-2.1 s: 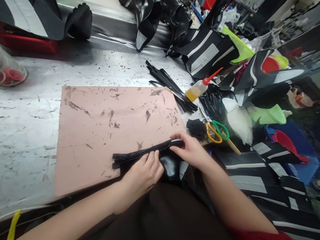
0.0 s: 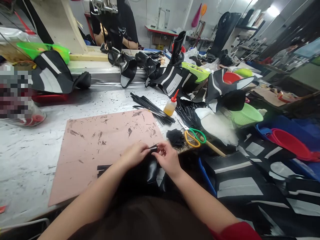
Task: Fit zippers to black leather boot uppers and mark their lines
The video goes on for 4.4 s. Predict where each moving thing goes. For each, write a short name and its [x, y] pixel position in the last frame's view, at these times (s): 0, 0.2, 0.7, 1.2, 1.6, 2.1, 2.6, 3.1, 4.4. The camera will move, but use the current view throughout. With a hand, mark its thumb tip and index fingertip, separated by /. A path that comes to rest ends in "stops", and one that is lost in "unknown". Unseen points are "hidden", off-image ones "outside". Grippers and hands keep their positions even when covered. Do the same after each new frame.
black leather boot upper: [140, 175] [142, 175] [140, 175] [143, 168] [154, 166] [164, 161] [165, 164] [162, 163] [161, 203]
black zipper: [106, 169] [109, 169] [156, 145] [157, 138] [165, 137] [176, 136] [177, 142] [172, 139] hidden
scissors with yellow and green handles: [192, 135] [192, 135] [189, 134] [185, 163] [186, 166] [192, 162] [193, 151] [186, 132] [189, 131]
left hand: [149, 150]/[149, 152] [150, 148]/[148, 153] [152, 148]/[150, 152] [152, 141]/[150, 145] [165, 138]/[161, 142] [175, 137]/[171, 141] [176, 143]/[173, 146] [171, 139]/[169, 144] [164, 175]/[168, 174]
right hand: [154, 153]/[157, 148] [155, 152]/[154, 153] [197, 138]/[193, 128] [181, 165]/[175, 155] [182, 167]/[172, 159] [186, 159]/[178, 157] [188, 144]/[183, 149] [185, 131]/[187, 128] [170, 170]/[164, 174]

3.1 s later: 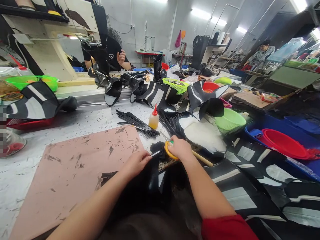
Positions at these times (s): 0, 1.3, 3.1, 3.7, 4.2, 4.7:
black leather boot upper: [142, 185] [129, 237] [143, 212] [107, 183] [90, 169] [86, 171]
left hand: [151, 157]/[150, 161] [135, 201]/[141, 199] unknown
right hand: [168, 145]/[171, 141] [139, 195]/[134, 200] [151, 217]/[160, 217] unknown

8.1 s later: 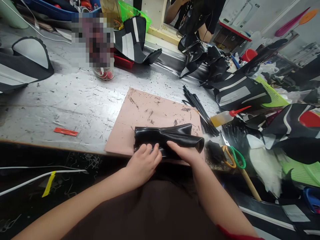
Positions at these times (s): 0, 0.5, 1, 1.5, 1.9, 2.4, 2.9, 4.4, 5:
black zipper: hidden hidden [147, 146] [148, 145] [149, 145] [145, 140] [146, 140] [147, 138] [150, 138]
left hand: [156, 166]/[159, 151] [159, 167]/[163, 150] [167, 162]/[169, 148] [166, 160]/[168, 150] [173, 155]/[175, 147] [161, 159]/[164, 153] [166, 162]/[167, 153] [168, 163]/[172, 153] [171, 165]/[174, 153]
right hand: [166, 141]/[167, 139] [169, 138]/[171, 134] [176, 139]/[176, 133] [178, 134]/[178, 128] [177, 135]/[176, 129] [176, 141]/[175, 146] [175, 140]/[175, 142] [176, 140]/[175, 143] [182, 138]/[180, 135]

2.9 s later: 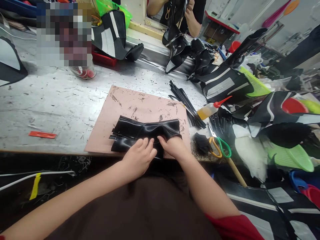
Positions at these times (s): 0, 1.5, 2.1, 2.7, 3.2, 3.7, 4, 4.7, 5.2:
black leather boot upper: [146, 134] [145, 133] [146, 132] [145, 132] [145, 132] [145, 135] [154, 144] [152, 143] [158, 145]
black zipper: [130, 139] [130, 137] [133, 137] [133, 137] [131, 136] [142, 137] [151, 150] [153, 146] [155, 152]
white and yellow marking pen: [184, 106] [184, 106] [184, 106] [184, 106] hidden hidden hidden hidden [193, 106]
left hand: [151, 159]/[151, 151] [152, 160]/[156, 150] [156, 161]/[158, 149] [157, 162]/[159, 149] [153, 157]/[156, 144] [130, 130]/[128, 126] [138, 148]/[139, 144] [125, 153]/[127, 151] [132, 156]/[137, 155]
right hand: [159, 136]/[161, 138] [160, 137]/[160, 140] [165, 134]/[164, 131] [168, 137]/[166, 129] [170, 140]/[173, 131] [184, 130]/[185, 127] [184, 131]/[186, 131] [176, 115]/[170, 110] [196, 104]/[196, 105]

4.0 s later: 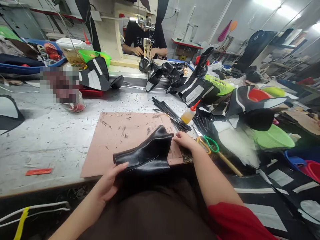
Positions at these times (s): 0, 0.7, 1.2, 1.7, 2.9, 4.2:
black zipper: [145, 163] [144, 159] [144, 163] [134, 173] stops
white and yellow marking pen: hidden hidden [175, 115] [153, 158] [153, 165] [154, 164]
left hand: [130, 164]/[131, 160] [120, 171]/[122, 169] [124, 172]/[129, 170] [127, 176]/[130, 171] [125, 178]/[135, 171] [124, 179]/[133, 171]
right hand: [172, 139]/[174, 138] [159, 126]/[154, 123] [175, 114]/[175, 114] [145, 158]/[144, 163] [142, 168]/[142, 173] [147, 164]/[145, 168]

